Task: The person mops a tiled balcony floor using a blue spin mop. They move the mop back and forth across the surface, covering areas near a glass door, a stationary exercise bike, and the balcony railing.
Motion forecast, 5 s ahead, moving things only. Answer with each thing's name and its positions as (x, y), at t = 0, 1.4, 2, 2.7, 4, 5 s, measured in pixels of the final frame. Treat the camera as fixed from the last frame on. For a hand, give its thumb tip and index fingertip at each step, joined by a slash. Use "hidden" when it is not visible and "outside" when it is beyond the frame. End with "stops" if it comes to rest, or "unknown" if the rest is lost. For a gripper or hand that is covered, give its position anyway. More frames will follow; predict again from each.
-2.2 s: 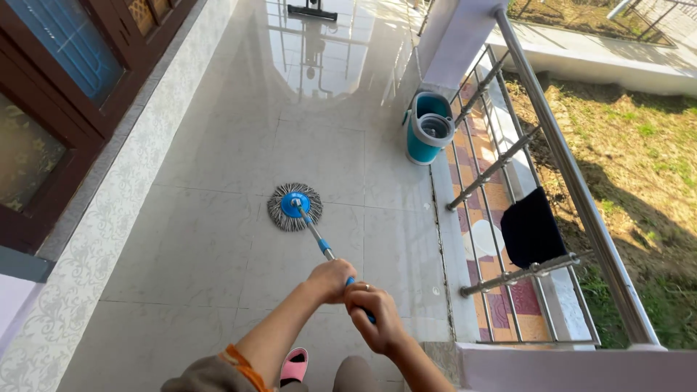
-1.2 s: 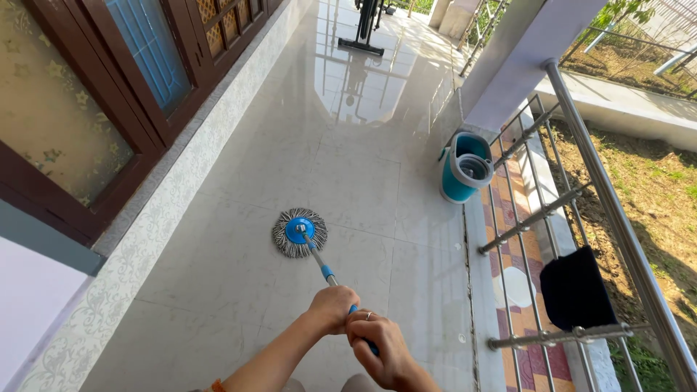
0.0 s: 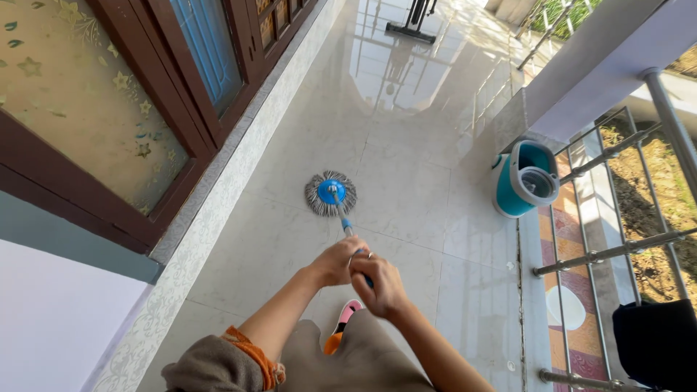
blue spin mop: (332, 194) (292, 96) (268, 81) (277, 67) (270, 45) (291, 45)
left hand: (357, 275)/(368, 257) (299, 126)/(302, 139) (283, 115)/(289, 127) (294, 122)/(295, 130) (271, 121)/(274, 128) (302, 104)/(310, 114)
right hand: (354, 277)/(357, 287) (289, 153)/(296, 144) (256, 129)/(263, 134) (271, 136)/(273, 141) (281, 122)/(281, 120) (307, 118)/(302, 119)

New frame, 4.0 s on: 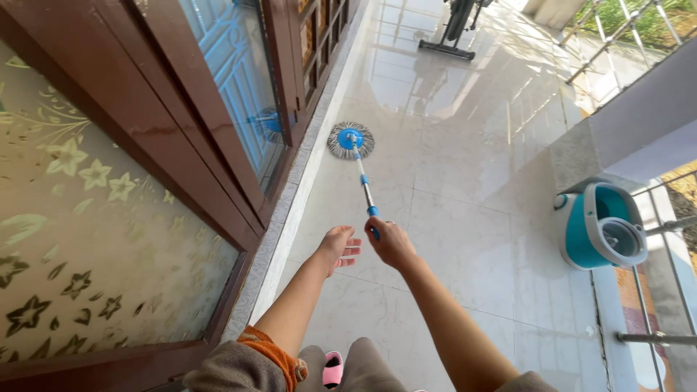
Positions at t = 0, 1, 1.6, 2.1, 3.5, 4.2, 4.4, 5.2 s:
blue spin mop: (353, 142) (382, 145) (411, 181) (423, 147) (446, 151) (425, 92) (425, 87) (436, 125)
left hand: (351, 228)/(351, 229) (401, 221)/(409, 229) (441, 228)/(437, 225) (438, 193)/(432, 195) (485, 185)/(483, 189) (421, 165)/(431, 159) (412, 162)/(426, 152) (476, 165)/(466, 165)
right hand: (369, 235)/(368, 231) (407, 237)/(397, 234) (467, 277)/(455, 279) (430, 215)/(431, 212) (489, 165)/(483, 192) (431, 146)/(428, 165) (427, 145)/(424, 164) (485, 141)/(491, 164)

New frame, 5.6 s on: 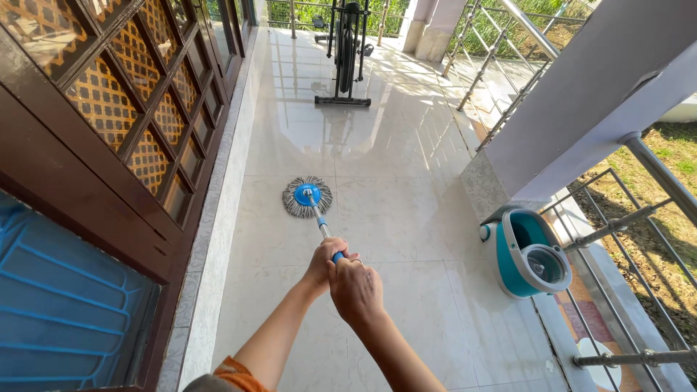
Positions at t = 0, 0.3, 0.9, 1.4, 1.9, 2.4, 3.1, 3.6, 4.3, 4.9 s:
blue spin mop: (308, 197) (306, 173) (327, 220) (357, 239) (340, 186) (348, 226) (370, 284) (367, 228) (430, 369) (396, 242)
left hand: (353, 258)/(342, 261) (322, 255)/(333, 241) (405, 262)/(402, 263) (418, 273)/(411, 271) (351, 275)/(364, 246) (390, 290)/(395, 289) (425, 329)/(414, 333) (369, 324)/(387, 305) (521, 379)/(521, 388) (432, 300)/(442, 286)
right hand: (330, 266)/(343, 283) (323, 249)/(330, 266) (416, 267)/(426, 285) (422, 277)/(435, 293) (359, 277)/(365, 289) (406, 302)/(420, 324) (431, 359)/(438, 380) (389, 349)/(398, 365) outside (440, 312)/(451, 327)

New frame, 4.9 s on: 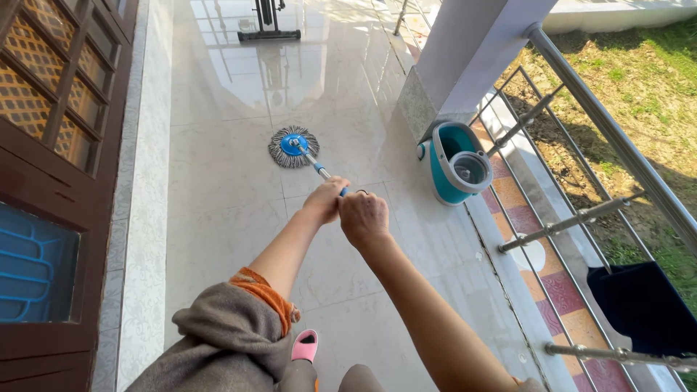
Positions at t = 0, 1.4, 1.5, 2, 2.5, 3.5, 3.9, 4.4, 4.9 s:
blue spin mop: (296, 147) (324, 177) (323, 161) (329, 144) (388, 219) (412, 158) (472, 179) (464, 201) (398, 245)
left hand: (340, 199)/(350, 186) (381, 198)/(379, 203) (373, 203)/(377, 205) (399, 220)/(400, 200) (478, 240)/(475, 244) (483, 209)/(462, 217) (530, 229)/(506, 231) (526, 244)/(514, 257) (452, 265)/(443, 277)
right hand: (339, 202)/(351, 215) (380, 201)/(394, 212) (369, 207)/(382, 217) (406, 221)/(416, 229) (550, 257)/(575, 286) (507, 237)/(522, 251) (554, 250)/(572, 270) (566, 276)/(593, 304) (483, 315)/(511, 337)

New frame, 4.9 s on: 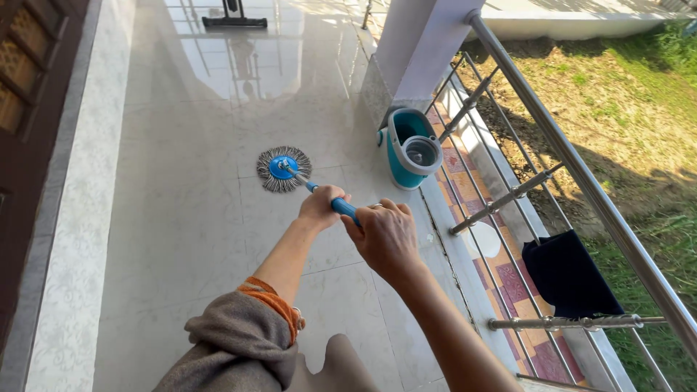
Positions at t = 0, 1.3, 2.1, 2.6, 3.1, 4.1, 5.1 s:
blue spin mop: (285, 169) (80, 251) (97, 274) (58, 236) (20, 354) (120, 270) (189, 231)
left hand: (347, 198)/(341, 211) (214, 265)/(211, 278) (217, 268)/(213, 284) (149, 278)/(150, 276) (149, 301)/(145, 314) (241, 238)/(243, 249) (292, 217)/(295, 227)
right hand: (346, 221)/(367, 238) (209, 299)/(231, 317) (200, 300)/(232, 312) (123, 292)/(158, 304) (101, 326)/(145, 344) (237, 250)/(264, 269) (311, 233)/(331, 233)

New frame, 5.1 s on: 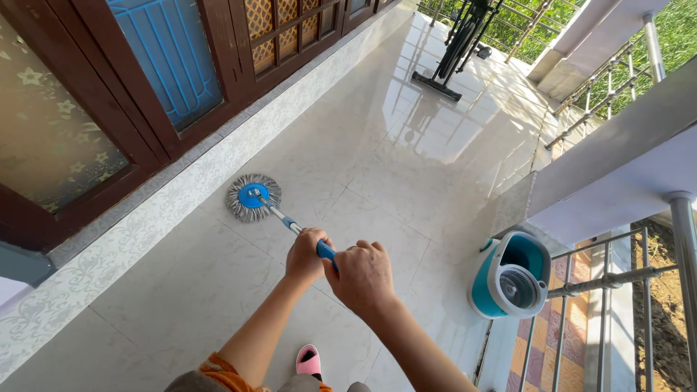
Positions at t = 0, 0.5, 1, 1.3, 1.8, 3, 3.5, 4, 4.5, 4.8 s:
blue spin mop: (256, 196) (263, 170) (306, 239) (325, 294) (273, 261) outside outside outside (323, 388) (371, 311)
left hand: (330, 243)/(326, 254) (336, 215)/(331, 223) (398, 248)/(399, 254) (421, 265)/(419, 275) (366, 278)/(364, 282) (474, 324)/(486, 329) (393, 318)/(402, 331) (398, 315)/(409, 318) (391, 224)/(407, 241) (471, 142)/(462, 157)
right hand: (329, 266)/(344, 280) (340, 228)/(354, 241) (428, 253)/(461, 267) (468, 277)/(515, 295) (385, 289)/(409, 297) (544, 321)/(596, 317) (442, 338)/(478, 331) (443, 299)/(482, 277) (441, 214)/(467, 195) (494, 121)/(514, 110)

